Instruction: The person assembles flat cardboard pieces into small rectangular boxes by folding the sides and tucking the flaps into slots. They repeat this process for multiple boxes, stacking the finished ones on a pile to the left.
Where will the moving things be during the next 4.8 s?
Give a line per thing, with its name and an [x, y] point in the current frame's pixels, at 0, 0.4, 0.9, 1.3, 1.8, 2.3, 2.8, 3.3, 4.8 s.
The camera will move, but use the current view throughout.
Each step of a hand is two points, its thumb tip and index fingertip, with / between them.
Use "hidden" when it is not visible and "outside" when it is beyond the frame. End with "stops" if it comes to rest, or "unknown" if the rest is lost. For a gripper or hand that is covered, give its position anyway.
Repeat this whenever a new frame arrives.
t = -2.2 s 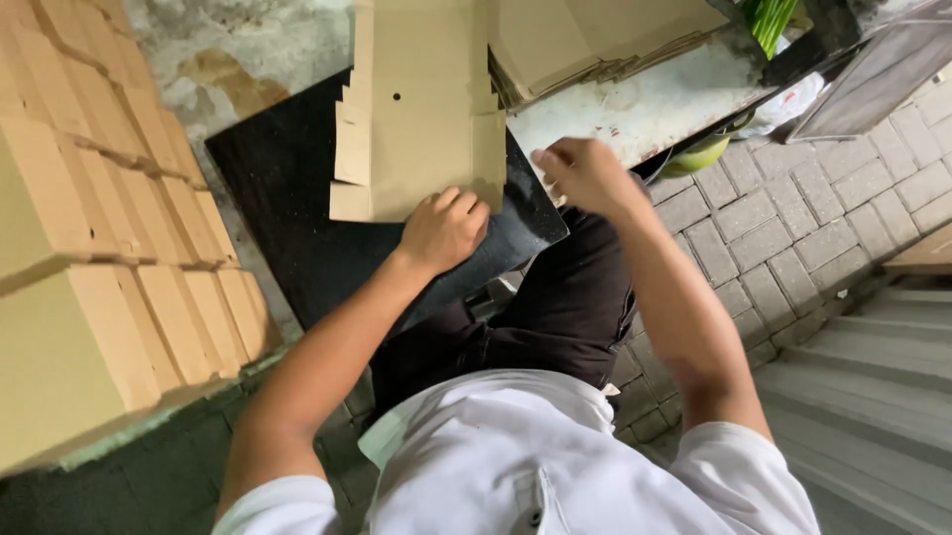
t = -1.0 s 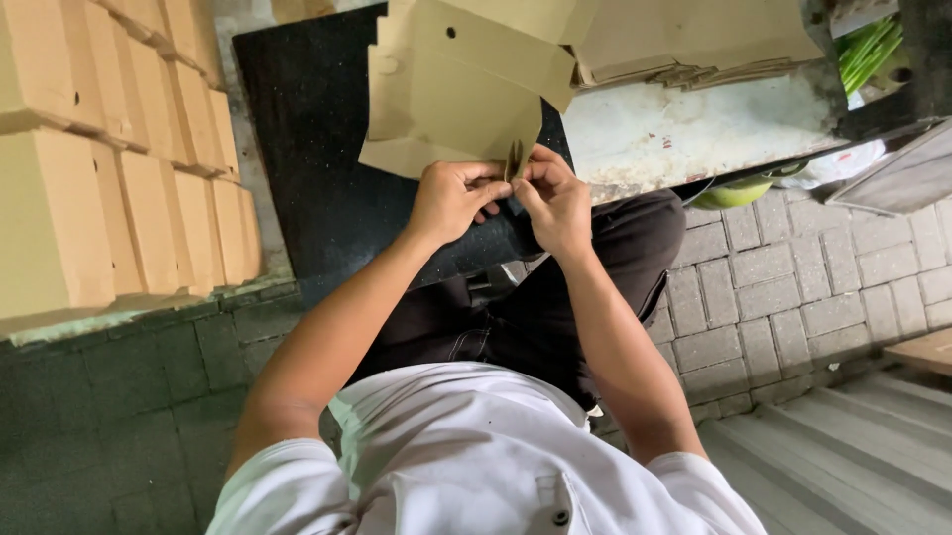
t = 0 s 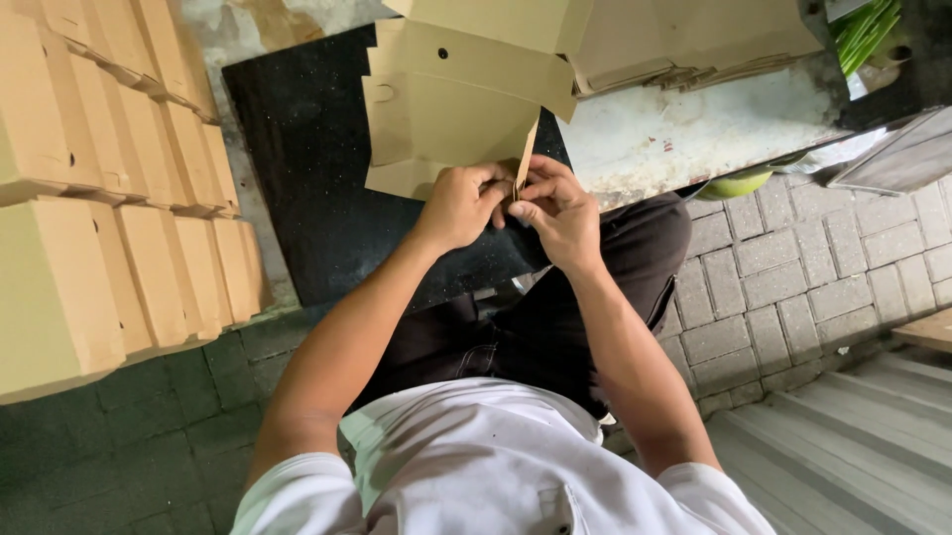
brown cardboard box blank: [469, 82] [490, 78] [448, 85] [467, 133] [457, 130] [446, 147] [442, 143] [446, 143] [444, 101]
left hand: [510, 182]/[517, 177] [513, 165]/[514, 151] [564, 82]/[549, 81] [513, 82]/[513, 72] [524, 157]/[502, 148] [528, 172]/[509, 157] [503, 165]/[495, 143] [490, 170]/[464, 169] [475, 177]/[475, 172]
right hand: [510, 204]/[521, 193] [509, 202]/[534, 192] [515, 206]/[531, 190] [551, 172]/[547, 165] [547, 157]/[545, 175] [529, 156]/[527, 177] [523, 166]/[526, 145] [511, 164]/[502, 148] [526, 168]/[536, 162]

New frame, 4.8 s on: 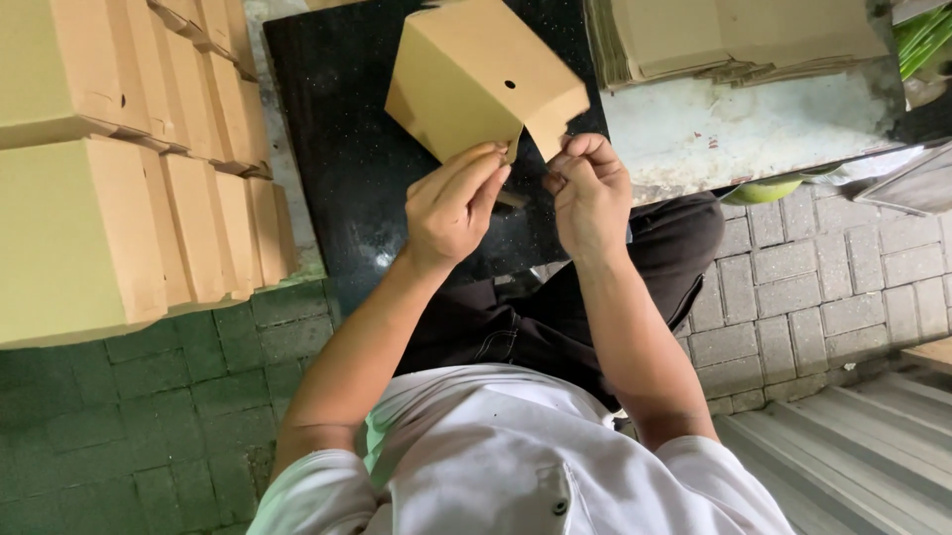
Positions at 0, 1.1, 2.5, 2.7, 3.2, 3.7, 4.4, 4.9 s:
brown cardboard box blank: [483, 82] [585, 175] [504, 85] [514, 88] [557, 142] [559, 149] [558, 131] [556, 130]
left hand: [510, 163]/[511, 158] [538, 169]/[534, 169] [489, 168]/[452, 156] [481, 170]/[473, 168] [493, 178]/[495, 177] [490, 194]/[494, 188] [494, 181]/[492, 174] [491, 180]/[492, 173]
right hand: [557, 158]/[569, 153] [539, 169]/[536, 172] [498, 184]/[502, 178] [506, 185]/[508, 178] [517, 174]/[514, 180] [511, 165]/[506, 168] stops

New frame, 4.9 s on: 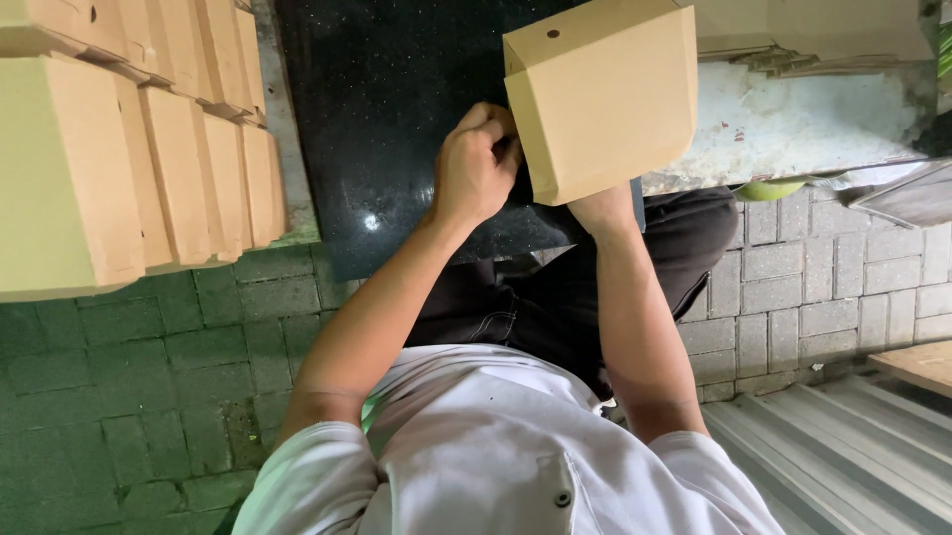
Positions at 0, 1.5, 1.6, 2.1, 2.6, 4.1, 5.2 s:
brown cardboard box blank: [601, 97] [706, 99] [708, 99] [712, 98] [704, 101] [611, 91] [600, 109]
left hand: [521, 145]/[522, 137] [640, 78]/[619, 91] [644, 80]/[624, 92] [651, 84]/[634, 105] [637, 99]/[650, 81] [490, 66]/[478, 127] [582, 40]/[562, 27]
right hand: [554, 131]/[546, 125] [631, 113]/[627, 115] [634, 113]/[628, 116] [632, 118]/[652, 87] [618, 123]/[618, 115] [697, 127]/[733, 79] [676, 115]/[680, 117]

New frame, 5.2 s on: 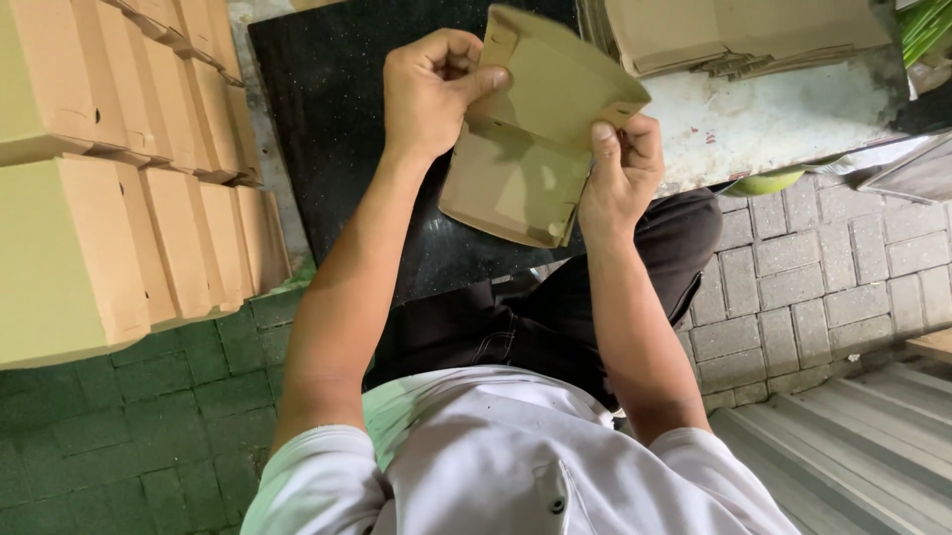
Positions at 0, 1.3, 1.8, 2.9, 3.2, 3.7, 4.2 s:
brown cardboard box blank: [535, 131] [467, 97] [464, 101] [494, 158] [499, 129] [547, 114] [565, 125]
left hand: [508, 74]/[487, 66] [538, 140]/[533, 142] [537, 151]/[531, 157] [430, 117]/[429, 124] [487, 193]/[485, 142] [505, 178]/[504, 168] [511, 169]/[511, 166]
right hand: [604, 128]/[611, 129] [561, 147]/[562, 146] [552, 145]/[550, 148] [593, 127]/[599, 126] [544, 211]/[542, 164] [532, 170]/[546, 156] [535, 168]/[542, 158]

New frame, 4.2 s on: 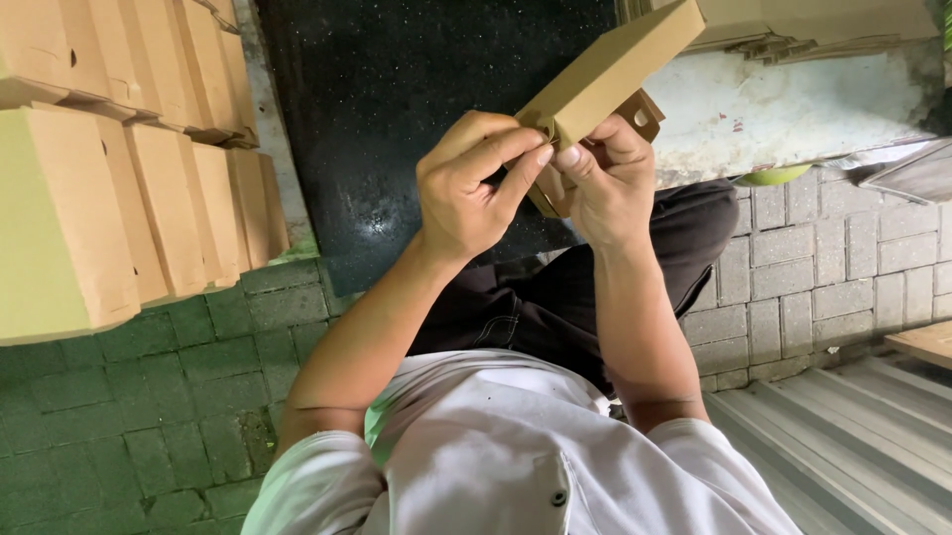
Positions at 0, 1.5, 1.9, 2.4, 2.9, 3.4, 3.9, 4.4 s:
brown cardboard box blank: [602, 97] [522, 98] [540, 117] [541, 80] [483, 128] hidden hidden hidden
brown cardboard box blank: [792, 6] [792, 6] [792, 6] [792, 6] [792, 6] [792, 6] [792, 6] outside
left hand: [544, 143]/[544, 139] [428, 101]/[433, 64] [477, 163]/[490, 134] [527, 178]/[498, 154] [436, 227]/[405, 124] unknown
right hand: [561, 142]/[568, 132] [586, 150]/[640, 94] [525, 216]/[557, 126] [561, 192]/[576, 76] [520, 215]/[515, 190] [538, 133]/[538, 120] [562, 124]/[558, 118] [664, 49]/[689, 16]

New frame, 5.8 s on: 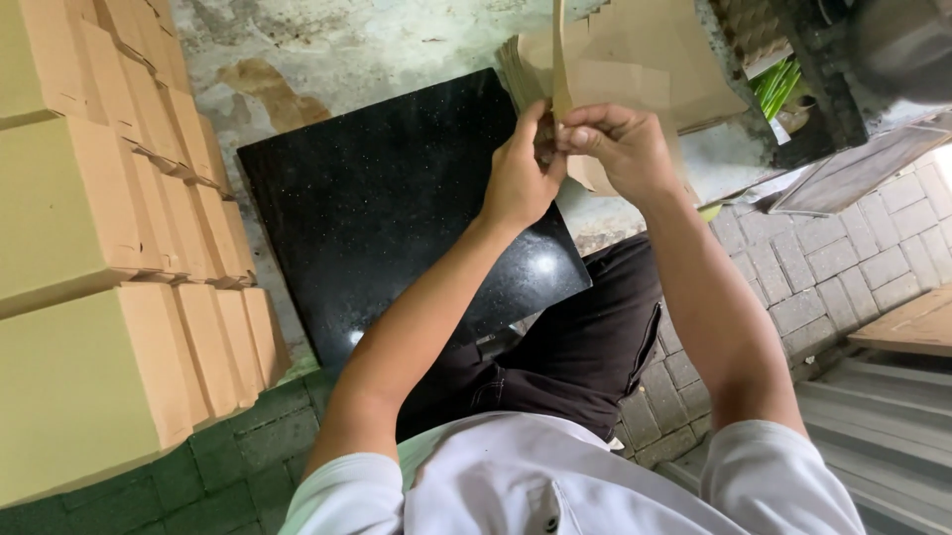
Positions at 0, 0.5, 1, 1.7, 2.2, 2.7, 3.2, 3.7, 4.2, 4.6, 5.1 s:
brown cardboard box blank: [610, 97] [625, 113] [471, 104] [404, 45] [413, 70] [378, 83] [361, 85] [370, 92] [459, 88] [419, 87] [435, 67]
left hand: [571, 153]/[549, 99] [565, 180]/[537, 115] [384, 74]/[366, 28] [459, 160]/[454, 151] [421, 142]/[418, 146] [447, 139]/[443, 124] [448, 137]/[441, 119] [444, 138]/[445, 134] [401, 126]/[346, 103] [389, 130]/[387, 120] [423, 139]/[409, 120]
right hand: [570, 135]/[567, 124] [567, 196]/[558, 163] [587, 123]/[619, 74] [470, 102]/[482, 104] [483, 108]/[489, 101] [460, 132]/[466, 124] [457, 135]/[458, 126] [446, 157]/[455, 151] [536, 115]/[552, 117] [469, 162]/[452, 124] [463, 130]/[463, 135]

